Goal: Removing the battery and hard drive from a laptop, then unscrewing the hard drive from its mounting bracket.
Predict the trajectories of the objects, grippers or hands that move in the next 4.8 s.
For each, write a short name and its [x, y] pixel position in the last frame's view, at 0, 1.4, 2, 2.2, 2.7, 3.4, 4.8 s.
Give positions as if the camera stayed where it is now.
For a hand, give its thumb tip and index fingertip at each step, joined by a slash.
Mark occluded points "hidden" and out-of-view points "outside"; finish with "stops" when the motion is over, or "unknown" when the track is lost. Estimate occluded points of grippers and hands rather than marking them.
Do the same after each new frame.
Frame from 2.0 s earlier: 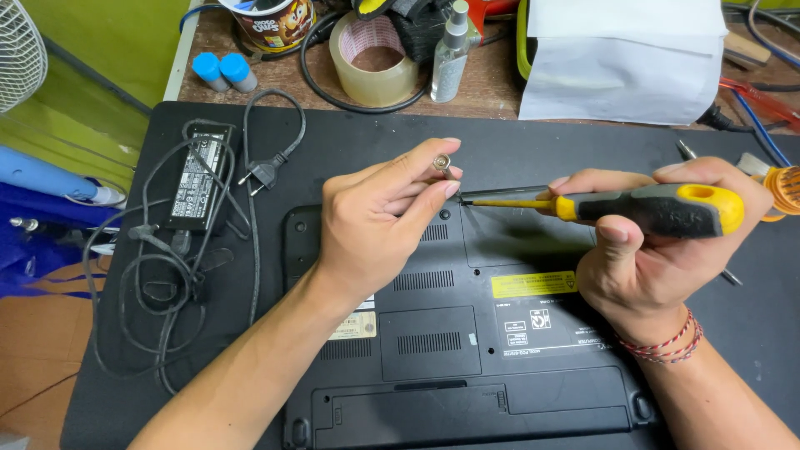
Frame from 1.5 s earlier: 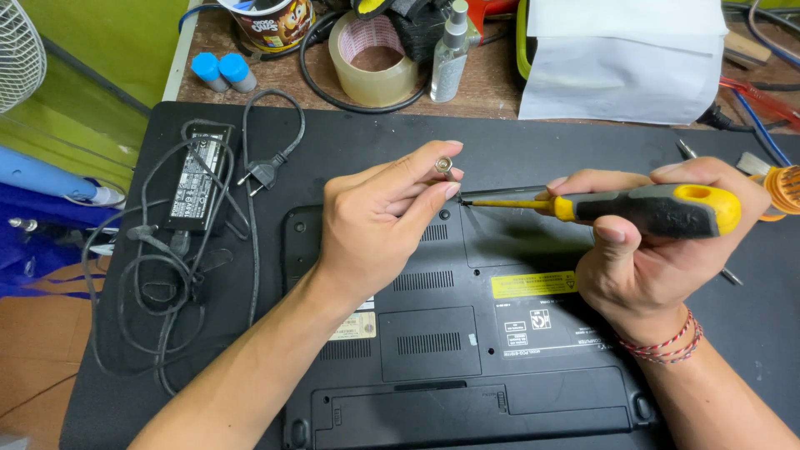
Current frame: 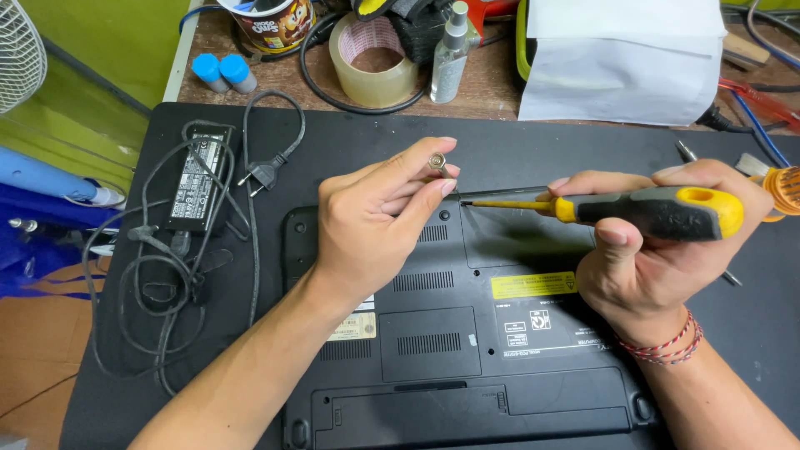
large black and yellow screwdriver: [591, 209] outside outside outside outside outside outside
thin silver precision screwdriver: [445, 175] [596, 214] outside [746, 323] [790, 318] hidden hidden
clear voltage tester screwdriver: hidden [711, 244] [711, 244] [711, 244] [711, 244] [711, 244] [708, 216]
left hand: [446, 179]/[446, 147] [565, 210]/[560, 190] [790, 364]/[789, 383] [757, 374]/[748, 391] [753, 373]/[752, 373] [652, 228]/[670, 215] [318, 214]/[316, 204]
right hand: [611, 234]/[679, 184] outside outside outside outside [745, 304]/[757, 286] [730, 274]/[709, 248]

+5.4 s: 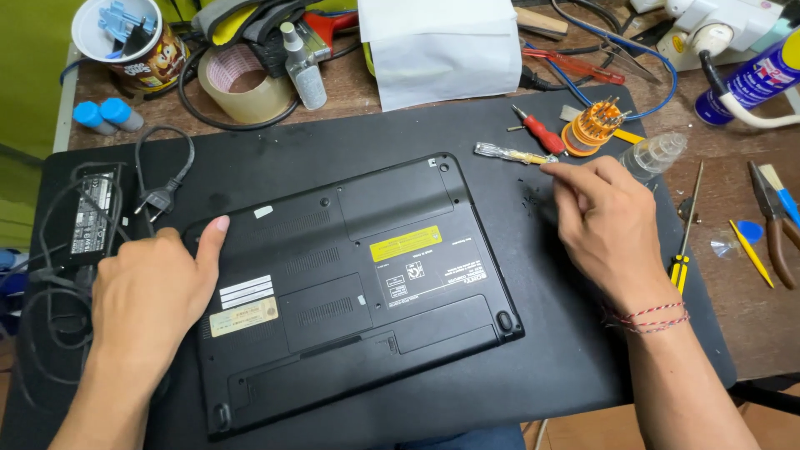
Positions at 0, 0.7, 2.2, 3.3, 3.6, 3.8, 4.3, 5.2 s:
black Sony VAIO laptop: [354, 285] [344, 283] [266, 304] [342, 278] [337, 280] [334, 280] [299, 308] [104, 302]
left hand: [218, 225]/[171, 265] [212, 253]/[192, 234] outside [429, 279]/[411, 174] [419, 248]/[412, 215] [417, 224]/[402, 214] [267, 223]/[318, 229] outside/[92, 226]
right hand: [562, 185]/[543, 170] [436, 214]/[479, 213] [411, 167]/[339, 158] [410, 184]/[383, 188] [406, 206]/[383, 214] [406, 204]/[386, 214] [349, 246]/[341, 216] [156, 274]/[158, 223]

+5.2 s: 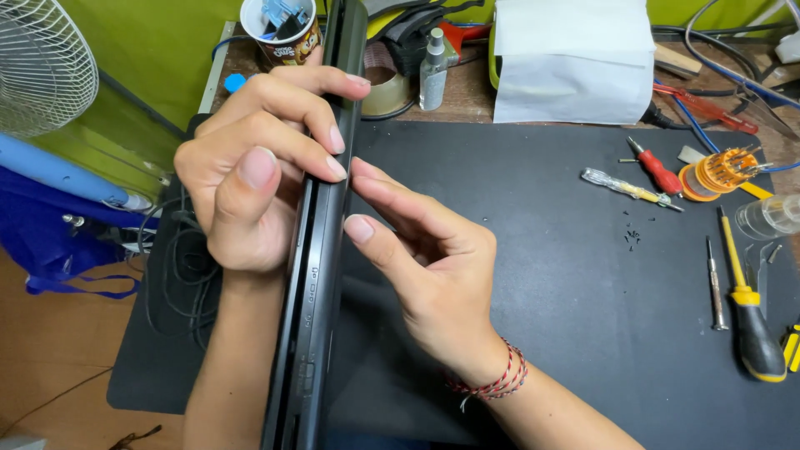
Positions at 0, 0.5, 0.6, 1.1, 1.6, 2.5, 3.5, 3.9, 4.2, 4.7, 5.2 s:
black Sony VAIO laptop: [315, 244] [341, 242] [336, 242] [345, 241] [348, 242] [346, 236] [332, 231] [355, 237] stops
left hand: [269, 155]/[337, 177] [306, 158]/[361, 180] [308, 158]/[356, 178] [312, 154]/[361, 182] [323, 161]/[364, 184] [328, 159]/[362, 188] [310, 149]/[346, 182] [338, 158]/[375, 186] [345, 158]/[374, 185] [338, 155]/[369, 184] [339, 157]/[369, 183]
right hand: [354, 229]/[361, 185] [378, 222]/[375, 204] [377, 227]/[373, 201] [397, 218]/[421, 164] [387, 198]/[384, 152] [405, 103]/[381, 69] [381, 93]/[373, 45] [402, 94]/[344, 45] [411, 109]/[357, 31] [398, 98]/[348, 37] [404, 100]/[387, 53]

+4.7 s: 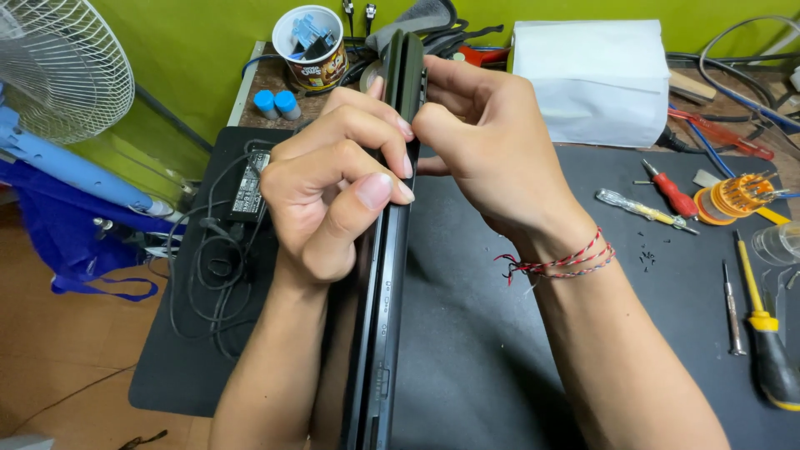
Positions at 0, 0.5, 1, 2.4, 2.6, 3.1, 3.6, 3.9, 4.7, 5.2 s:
black Sony VAIO laptop: [385, 250] [385, 251] [365, 251] [416, 252] [458, 267] [463, 291] stops
left hand: [381, 176]/[403, 203] [381, 178]/[403, 202] [355, 173]/[383, 202] [225, 289]/[232, 231] [297, 229]/[296, 178] [342, 220]/[326, 234] [350, 216]/[322, 231] [352, 216]/[321, 233] [476, 250]/[477, 199] [478, 254]/[478, 199]
right hand: [430, 123]/[383, 66] [435, 125]/[418, 81] [419, 108]/[415, 58] [634, 152]/[643, 84] [656, 199]/[660, 152] [610, 229]/[608, 197] [597, 227]/[594, 204] [580, 227]/[577, 207] [546, 191]/[558, 204] [549, 187]/[555, 203]

